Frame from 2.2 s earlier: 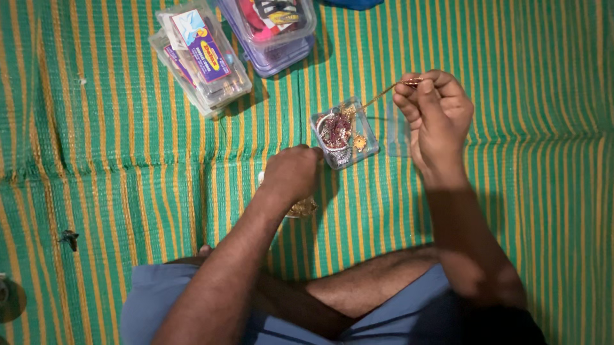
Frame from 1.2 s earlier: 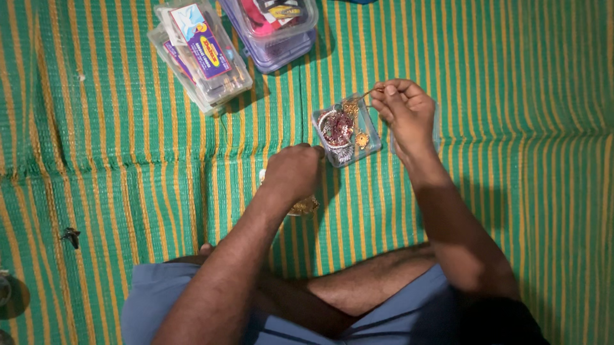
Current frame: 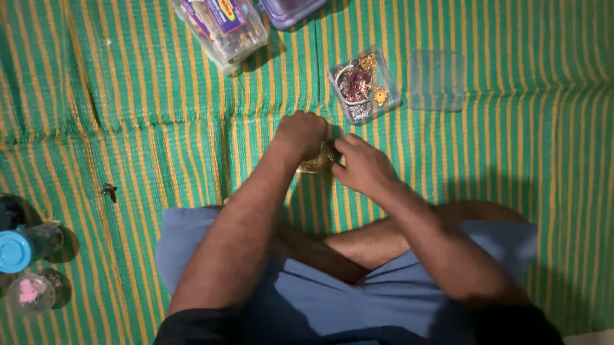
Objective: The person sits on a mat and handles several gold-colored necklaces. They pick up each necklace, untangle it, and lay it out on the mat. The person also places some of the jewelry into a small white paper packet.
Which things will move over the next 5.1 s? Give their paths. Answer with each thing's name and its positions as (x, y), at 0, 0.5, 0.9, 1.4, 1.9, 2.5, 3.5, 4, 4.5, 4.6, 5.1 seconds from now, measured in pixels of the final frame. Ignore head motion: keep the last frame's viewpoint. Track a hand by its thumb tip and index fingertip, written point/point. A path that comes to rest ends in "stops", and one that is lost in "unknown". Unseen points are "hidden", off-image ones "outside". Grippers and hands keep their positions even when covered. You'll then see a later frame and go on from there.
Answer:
gold necklace with pendant: (321, 161) (321, 161) (318, 156) (334, 144) (359, 123) (389, 117) (283, 82) (345, 108) (350, 118) (351, 118) (380, 110)
gold beaded necklace: hidden hidden hidden hidden (367, 139) (410, 142) (333, 157) stops
left hand: (315, 142)/(315, 134) (316, 144)/(314, 134) (307, 142)/(312, 135) (306, 132)/(311, 130) (318, 139)/(335, 118) (374, 138)/(364, 143) (301, 41)/(299, 48) (349, 68)/(358, 82) (337, 59)/(353, 70) (344, 67)/(357, 73) (368, 111)/(365, 104)
right hand: (335, 166)/(338, 145) (333, 162)/(339, 157) (328, 162)/(334, 156) (342, 143)/(344, 141) (370, 126)/(374, 126) (406, 111)/(402, 114) (358, 149)/(356, 144) (360, 124)/(347, 102) (358, 133)/(338, 127) (359, 131)/(341, 121) (386, 131)/(373, 88)

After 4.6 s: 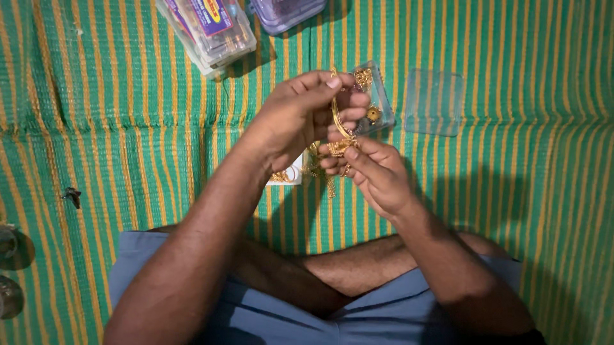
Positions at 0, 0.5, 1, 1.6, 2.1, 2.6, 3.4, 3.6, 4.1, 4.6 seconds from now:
gold necklace with pendant: (341, 138) (374, 130) (375, 135) (379, 134) (390, 101) (404, 104) (424, 121) (432, 127) (438, 143) (452, 148)
left hand: (334, 80)/(350, 86) (361, 130)/(360, 119) (358, 136)/(363, 120) (362, 138)/(368, 128) (323, 94)/(324, 92) (334, 100)/(335, 96) (350, 113)/(352, 109) (360, 120)/(355, 121) (365, 139)/(357, 146) (373, 165)/(370, 151)
right hand: (352, 150)/(333, 137) (382, 153)/(370, 102) (377, 158)/(374, 100) (376, 149)/(374, 118) (510, 108)/(477, 99) (561, 117)/(508, 99) (609, 130)/(533, 147) outside/(540, 170) outside/(548, 174) (597, 112)/(558, 123)

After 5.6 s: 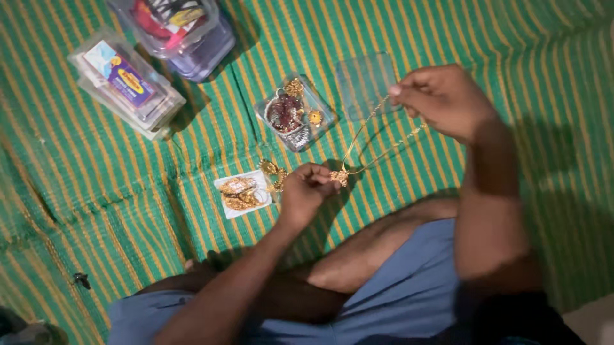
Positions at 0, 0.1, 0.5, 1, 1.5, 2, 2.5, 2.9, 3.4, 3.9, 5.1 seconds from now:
gold necklace with pendant: (368, 150) (376, 151) (388, 155) (389, 150) (367, 168) stops
gold beaded necklace: (275, 175) (275, 175) (275, 175) (275, 175) (275, 175) (275, 175) (273, 190) (270, 186) (259, 158) (247, 149) (261, 154)
small clear plastic jewelry box: (296, 113) (296, 113) (296, 113) (296, 113) (296, 113) (290, 88) (276, 95) stops
clear square plastic lid: (368, 85) (368, 85) (368, 85) (368, 85) (364, 73) (359, 58) (345, 60) stops
left hand: (336, 182)/(329, 173) (348, 184)/(340, 178) (357, 194)/(349, 187) (356, 180)/(345, 172) (306, 167)/(303, 166) (289, 142)/(298, 136) (155, 101)/(171, 101) (255, 136)/(256, 130) (264, 168)/(256, 152) (244, 145)/(236, 135) (229, 132)/(230, 133)
right hand: (396, 92)/(395, 97) (395, 95)/(398, 104) (405, 112)/(413, 113) (415, 93)/(409, 92) (386, 89)/(405, 57) (388, 69)/(392, 41) (284, 196)/(288, 176) (277, 183)/(277, 170) (290, 163)/(276, 151) (282, 155)/(272, 142) (297, 155)/(284, 148)

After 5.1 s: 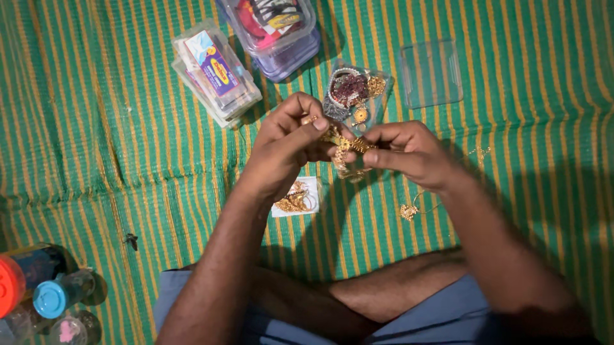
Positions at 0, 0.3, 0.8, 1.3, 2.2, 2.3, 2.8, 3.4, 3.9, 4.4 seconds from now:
gold beaded necklace: (343, 146) (341, 141) (351, 128) (351, 138) (344, 131) (344, 125) (347, 129) (335, 121) (344, 130) (345, 128)
left hand: (320, 119)/(319, 120) (319, 114)/(315, 115) (307, 104)/(307, 110) (327, 121)/(325, 125) (303, 106)/(306, 111) (299, 103)/(302, 108) (313, 114)/(308, 115) (289, 100)/(285, 102) (298, 109)/(297, 108) (315, 124)/(306, 112)
right hand: (369, 156)/(357, 148) (378, 141)/(376, 146) (427, 104)/(408, 134) (361, 156)/(352, 126) (393, 154)/(372, 85) (404, 144)/(374, 86) (377, 138)/(373, 87) (409, 108)/(382, 92) (420, 109)/(417, 134) (400, 118)/(395, 108)

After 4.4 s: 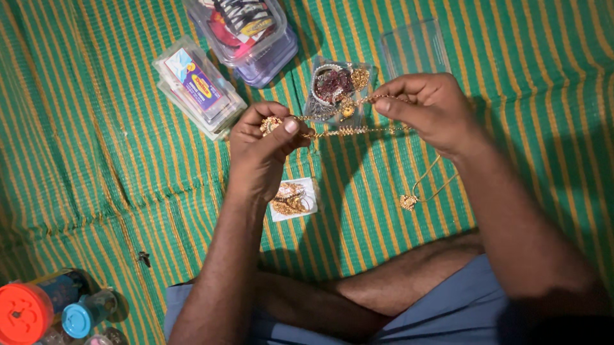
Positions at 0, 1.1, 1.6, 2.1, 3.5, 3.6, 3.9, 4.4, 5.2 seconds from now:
gold beaded necklace: (324, 123) (330, 127) (335, 132) (343, 144) (350, 141) (350, 139) (345, 130) (332, 127) (320, 151)
left hand: (293, 123)/(283, 112) (307, 135)/(297, 121) (320, 146)/(319, 125) (320, 141)/(323, 142) (323, 143)/(330, 139) (325, 148)/(330, 138) (324, 148)/(324, 130) (322, 142)/(319, 125) (316, 148)/(322, 132)
right hand: (381, 105)/(376, 96) (395, 91)/(390, 97) (402, 90)/(396, 95) (398, 92)/(394, 96) (401, 79)/(398, 77) (402, 79)/(399, 75) (403, 81)/(398, 73) (403, 83)/(396, 74) (348, 126)/(340, 120)

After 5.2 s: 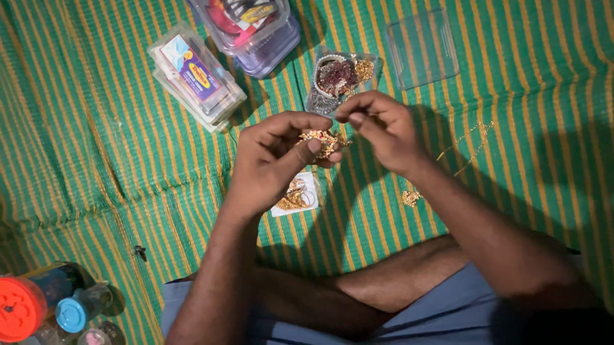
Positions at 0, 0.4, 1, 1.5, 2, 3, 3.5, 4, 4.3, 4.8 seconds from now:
gold beaded necklace: (322, 144) (319, 140) (332, 137) (335, 145) (345, 146) (298, 151) (305, 159) (301, 130) (321, 131) (381, 150)
left hand: (318, 141)/(325, 124) (311, 136)/(317, 119) (324, 152)/(330, 137) (330, 158)/(332, 156) (318, 162)/(321, 158) (290, 146)/(295, 143) (294, 157)/(301, 144) (265, 135)/(273, 128) (278, 139)/(286, 130) (352, 174)/(361, 159)
right hand: (350, 118)/(342, 111) (342, 148)/(343, 132) (356, 135)/(352, 129) (358, 139)/(358, 138) (376, 119)/(374, 138) (369, 130)/(366, 137) (334, 155)/(308, 170) (380, 135)/(370, 144) (416, 118)/(404, 128) (471, 125)/(478, 119)

